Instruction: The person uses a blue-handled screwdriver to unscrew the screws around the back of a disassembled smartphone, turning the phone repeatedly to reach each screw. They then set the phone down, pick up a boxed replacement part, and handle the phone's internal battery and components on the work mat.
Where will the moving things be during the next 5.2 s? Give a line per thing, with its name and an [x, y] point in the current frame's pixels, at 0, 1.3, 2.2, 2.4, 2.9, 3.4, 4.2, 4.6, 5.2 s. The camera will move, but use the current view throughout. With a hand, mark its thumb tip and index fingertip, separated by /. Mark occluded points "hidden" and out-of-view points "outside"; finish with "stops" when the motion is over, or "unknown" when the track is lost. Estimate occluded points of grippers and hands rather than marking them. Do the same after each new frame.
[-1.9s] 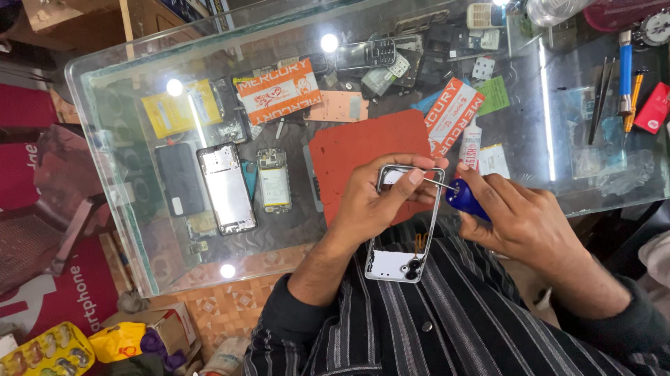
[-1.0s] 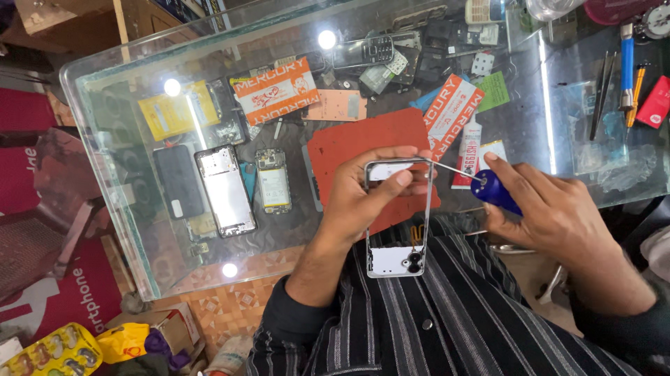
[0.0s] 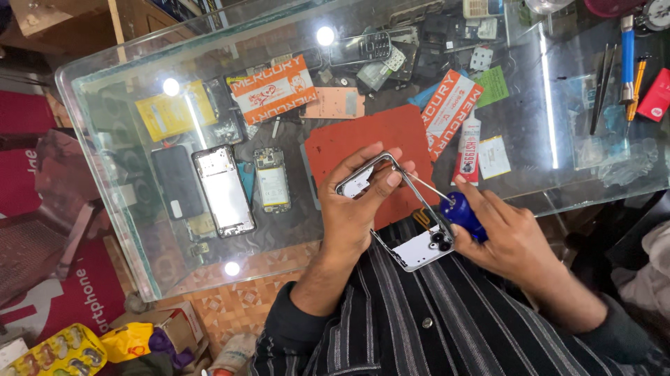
silver phone back frame: [395, 212] [393, 216] [393, 213] [392, 214] [392, 214] [393, 214] [397, 212] [394, 212] [383, 223]
left hand: [392, 176]/[382, 147] [394, 185]/[387, 164] [399, 183]/[389, 159] [398, 183]/[387, 160] [394, 182]/[384, 158] [397, 182]/[388, 159] [391, 171]/[389, 149] [378, 167]/[383, 145] [388, 172]/[401, 150]
right hand: [456, 225]/[462, 176] [447, 234]/[460, 186] [446, 233]/[462, 187] [448, 233]/[463, 186] [450, 233]/[467, 185] [445, 233]/[463, 186] [452, 227]/[467, 175] [453, 233]/[463, 182] [466, 221]/[470, 170]

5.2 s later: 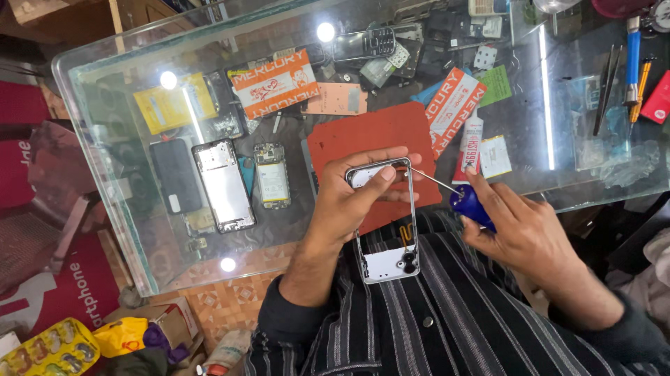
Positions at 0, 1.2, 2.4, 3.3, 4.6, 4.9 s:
silver phone back frame: [384, 220] [379, 230] [381, 235] [384, 238] [385, 238] [374, 233]
blue electric screwdriver: [469, 205] [486, 206] [475, 212] [470, 215] [468, 207] [471, 212]
left hand: [390, 169]/[404, 147] [410, 189]/[426, 182] [412, 190]/[425, 181] [419, 193]/[432, 187] [423, 200]/[438, 192] [401, 188]/[412, 175]
right hand: [467, 220]/[472, 169] [485, 220]/[486, 171] [472, 231]/[476, 178] [472, 232]/[468, 181] [466, 222]/[464, 170] [473, 225]/[471, 176]

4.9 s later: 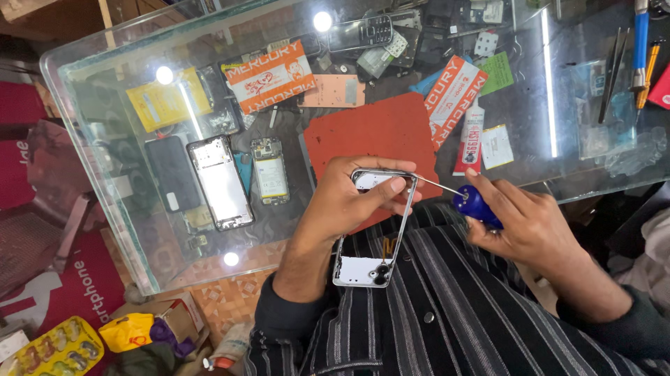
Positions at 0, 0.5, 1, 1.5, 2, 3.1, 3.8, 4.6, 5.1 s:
silver phone back frame: [375, 228] [376, 232] [373, 225] [382, 226] [380, 228] [388, 205] [395, 200] [394, 201] [391, 196]
blue electric screwdriver: [473, 205] [476, 206] [494, 201] [475, 202] [484, 198] [463, 204] [457, 204] [456, 204] [461, 199]
left hand: [401, 181]/[413, 168] [401, 185]/[412, 172] [396, 178]/[410, 162] [406, 179]/[421, 167] [410, 186]/[423, 174] [392, 167]/[388, 141] [401, 167]/[389, 141] [401, 165]/[389, 142] [386, 158]/[380, 135]
right hand: [476, 217]/[474, 167] [474, 223]/[474, 173] [493, 214]/[495, 164] [477, 216]/[473, 169] [483, 215]/[485, 165] [459, 215]/[465, 168] [451, 217]/[463, 169] [451, 217]/[465, 170] [455, 212]/[466, 159]

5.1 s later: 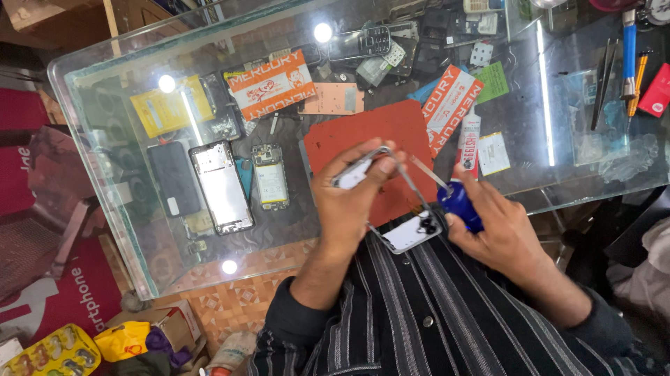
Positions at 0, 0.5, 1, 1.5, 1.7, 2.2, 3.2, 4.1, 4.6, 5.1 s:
silver phone back frame: [388, 201] [371, 208] [377, 216] [378, 224] [377, 225] [375, 225] [387, 182] [362, 162] [380, 202] [381, 151]
blue electric screwdriver: [457, 204] [444, 203] [471, 193] [485, 193] [486, 192] [510, 174] [435, 193] [475, 187] [458, 187] [471, 186]
left hand: [384, 163]/[378, 141] [362, 168]/[367, 145] [398, 176]/[398, 157] [411, 193]/[412, 175] [409, 195]/[412, 176] [403, 195]/[397, 140] [331, 137]/[335, 146] [339, 156]/[340, 134] [363, 177]/[384, 163] [337, 149]/[273, 105]
right hand: [451, 216]/[462, 164] [442, 216]/[447, 170] [470, 207]/[472, 163] [485, 212]/[482, 160] [487, 210]/[484, 160] [499, 183]/[508, 133] [421, 207]/[434, 175] [490, 182]/[465, 146] [452, 202]/[440, 169] [478, 181]/[454, 151]

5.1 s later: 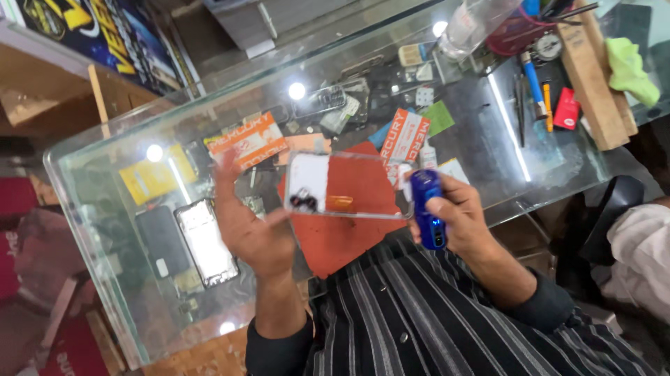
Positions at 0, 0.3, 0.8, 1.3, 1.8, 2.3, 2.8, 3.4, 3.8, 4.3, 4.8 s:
silver phone back frame: [345, 186] [328, 185] [286, 203] [284, 212] [289, 204] [295, 201] [302, 200] [295, 198] [343, 203] [340, 230] [343, 235]
blue electric screwdriver: [428, 206] [408, 219] [418, 245] [418, 248] [416, 247] [416, 247] [414, 246] [435, 227] [427, 234] [412, 236] [411, 240]
left hand: [299, 190]/[240, 160] [367, 223]/[336, 160] [338, 221]/[320, 174] [338, 229]/[323, 186] [343, 229]/[330, 178] [344, 231]/[335, 180] [348, 234]/[345, 185] [334, 221]/[325, 177] [330, 250]/[353, 174] [331, 209]/[335, 188] [338, 212]/[342, 192]
right hand: [432, 200]/[410, 177] [412, 214]/[388, 193] [416, 260]/[411, 221] [415, 259]/[414, 222] [415, 259]/[410, 222] [413, 259]/[410, 221] [413, 260]/[409, 222] [425, 237]/[428, 206] [429, 234]/[409, 208] [409, 250]/[405, 213] [406, 252]/[407, 216]

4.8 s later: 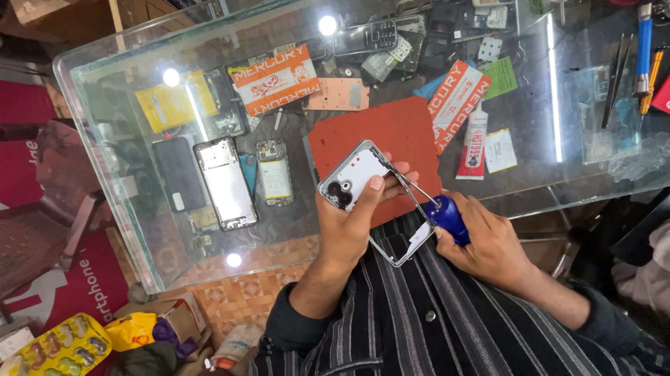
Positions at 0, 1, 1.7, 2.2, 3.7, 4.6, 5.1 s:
silver phone back frame: [378, 204] [377, 200] [377, 199] [377, 201] [388, 218] [377, 237] [384, 237]
blue electric screwdriver: [446, 217] [447, 220] [447, 220] [446, 218] [452, 211] [479, 197] [461, 196]
left hand: [378, 178]/[384, 156] [377, 177]/[379, 148] [377, 176]/[379, 147] [377, 177]/[377, 143] [395, 188]/[395, 142] [386, 206]/[412, 163] [399, 205]/[424, 167]
right hand: [438, 229]/[447, 191] [440, 232]/[448, 191] [439, 232]/[446, 192] [439, 230]/[446, 189] [442, 222]/[455, 181] [474, 213]/[483, 169] [457, 211]/[464, 167]

